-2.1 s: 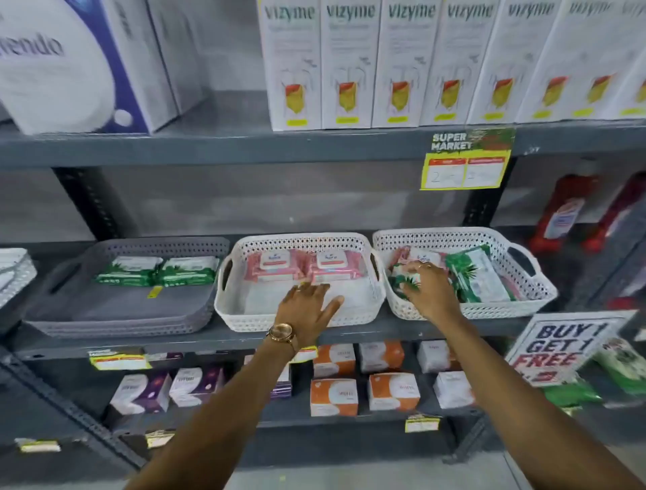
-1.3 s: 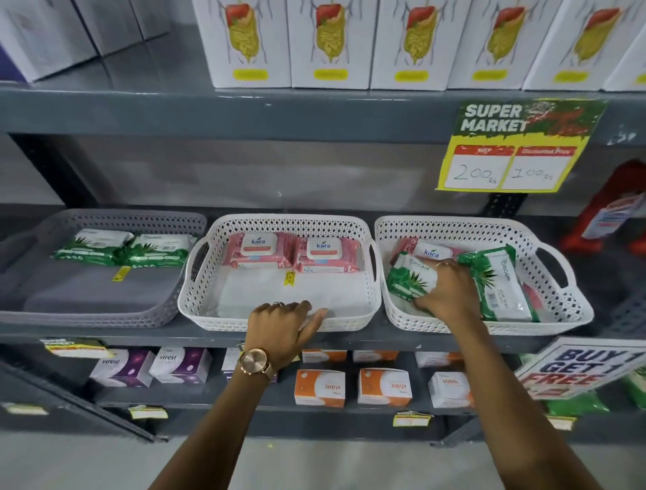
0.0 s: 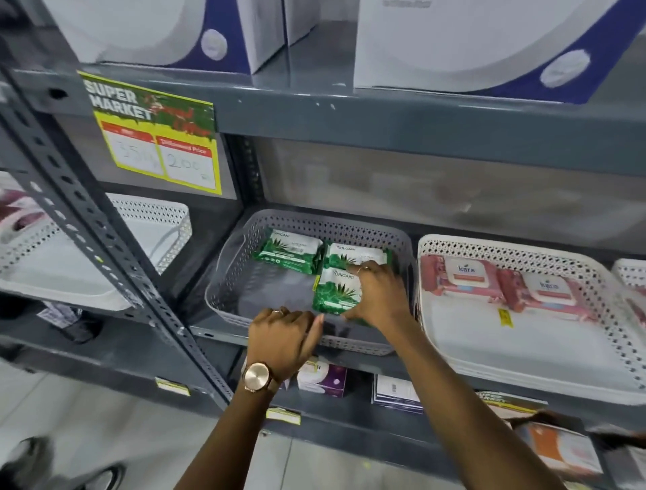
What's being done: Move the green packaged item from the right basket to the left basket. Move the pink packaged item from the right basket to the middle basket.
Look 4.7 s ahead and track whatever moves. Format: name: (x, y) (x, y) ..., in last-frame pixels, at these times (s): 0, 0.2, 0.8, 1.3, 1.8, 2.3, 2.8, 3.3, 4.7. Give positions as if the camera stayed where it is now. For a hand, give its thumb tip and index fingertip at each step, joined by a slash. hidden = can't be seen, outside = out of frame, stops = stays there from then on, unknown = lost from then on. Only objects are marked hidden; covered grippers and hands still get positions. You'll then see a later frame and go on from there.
green wipes pack: (345, 293) (355, 297) (362, 301) stops
green wipes pack: outside outside outside outside outside (515, 254) (301, 258) (275, 281) (267, 281)
pink Kara wipes pack: (639, 302) (639, 302) (639, 302) (639, 302) (639, 302) (639, 302) hidden hidden outside
left hand: (317, 314)/(302, 333) (331, 308)/(325, 317) (606, 370)/(572, 347) outside outside/(619, 395) (484, 371)/(475, 364) (286, 317)/(283, 319) (281, 315)/(280, 325) outside/(645, 397)
right hand: (341, 318)/(345, 262) (351, 303)/(361, 257) (600, 295)/(610, 272) outside outside (514, 292)/(557, 236) (295, 292)/(310, 230) (264, 301)/(277, 245) outside

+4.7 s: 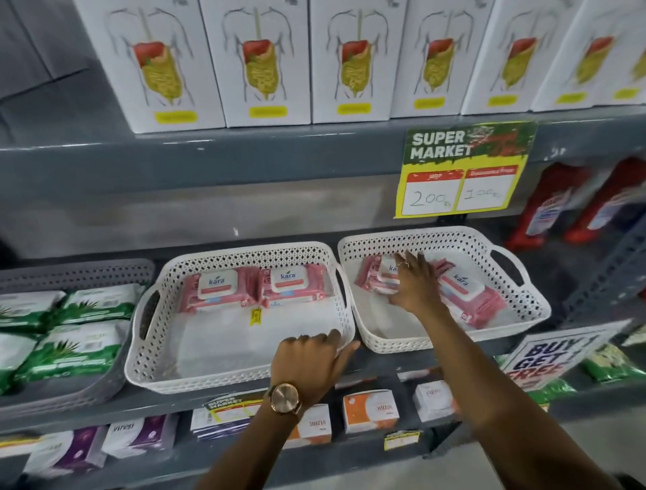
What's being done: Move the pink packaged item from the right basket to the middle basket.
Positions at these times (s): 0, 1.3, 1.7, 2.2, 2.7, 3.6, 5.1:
pink Kara wipes pack: (392, 274) (209, 318) (216, 320) (216, 320) (216, 320) (216, 320) (213, 337)
pink Kara wipes pack: (465, 293) (465, 293) (465, 293) (462, 288) (450, 280) (295, 311) (289, 325)
left hand: (357, 344)/(329, 355) (193, 378)/(177, 381) (265, 366)/(243, 379) (370, 347)/(344, 345) (345, 362)/(332, 358) (258, 372)/(231, 378) (240, 295)/(216, 264)
right hand: (388, 300)/(399, 254) (191, 352)/(211, 291) (271, 300)/(284, 266) (422, 307)/(447, 262) (454, 302)/(467, 271) (300, 332)/(288, 284) (258, 289)/(273, 261)

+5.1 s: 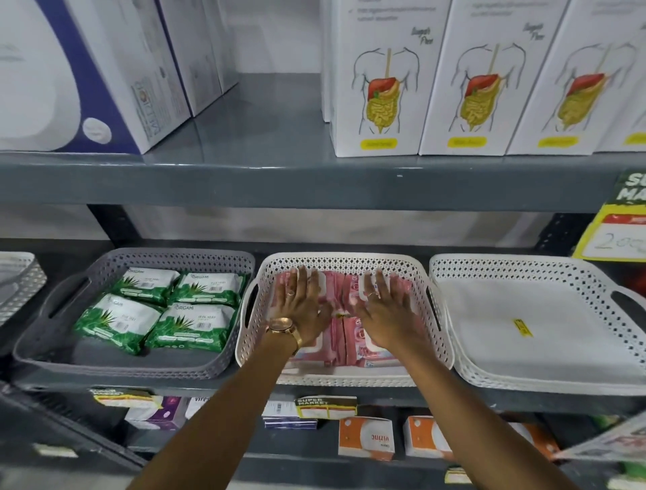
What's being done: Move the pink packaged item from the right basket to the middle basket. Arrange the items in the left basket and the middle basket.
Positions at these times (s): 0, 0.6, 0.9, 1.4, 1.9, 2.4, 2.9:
green wipes pack: (190, 326) (190, 326) (190, 326) (179, 329) (183, 335) (201, 334) (204, 336)
green wipes pack: (118, 322) (118, 322) (118, 322) (143, 324) (147, 333) (135, 335) (133, 336)
left hand: (335, 301)/(313, 267) (332, 302)/(322, 276) (318, 299)/(311, 270) (126, 327)/(135, 291) (121, 337)/(134, 301) (153, 299)/(149, 270) (152, 299)/(153, 271)
right hand: (354, 298)/(367, 272) (359, 304)/(360, 278) (351, 288)/(363, 271) (168, 330)/(174, 303) (178, 344)/(171, 311) (168, 296)/(190, 270) (173, 298)/(191, 273)

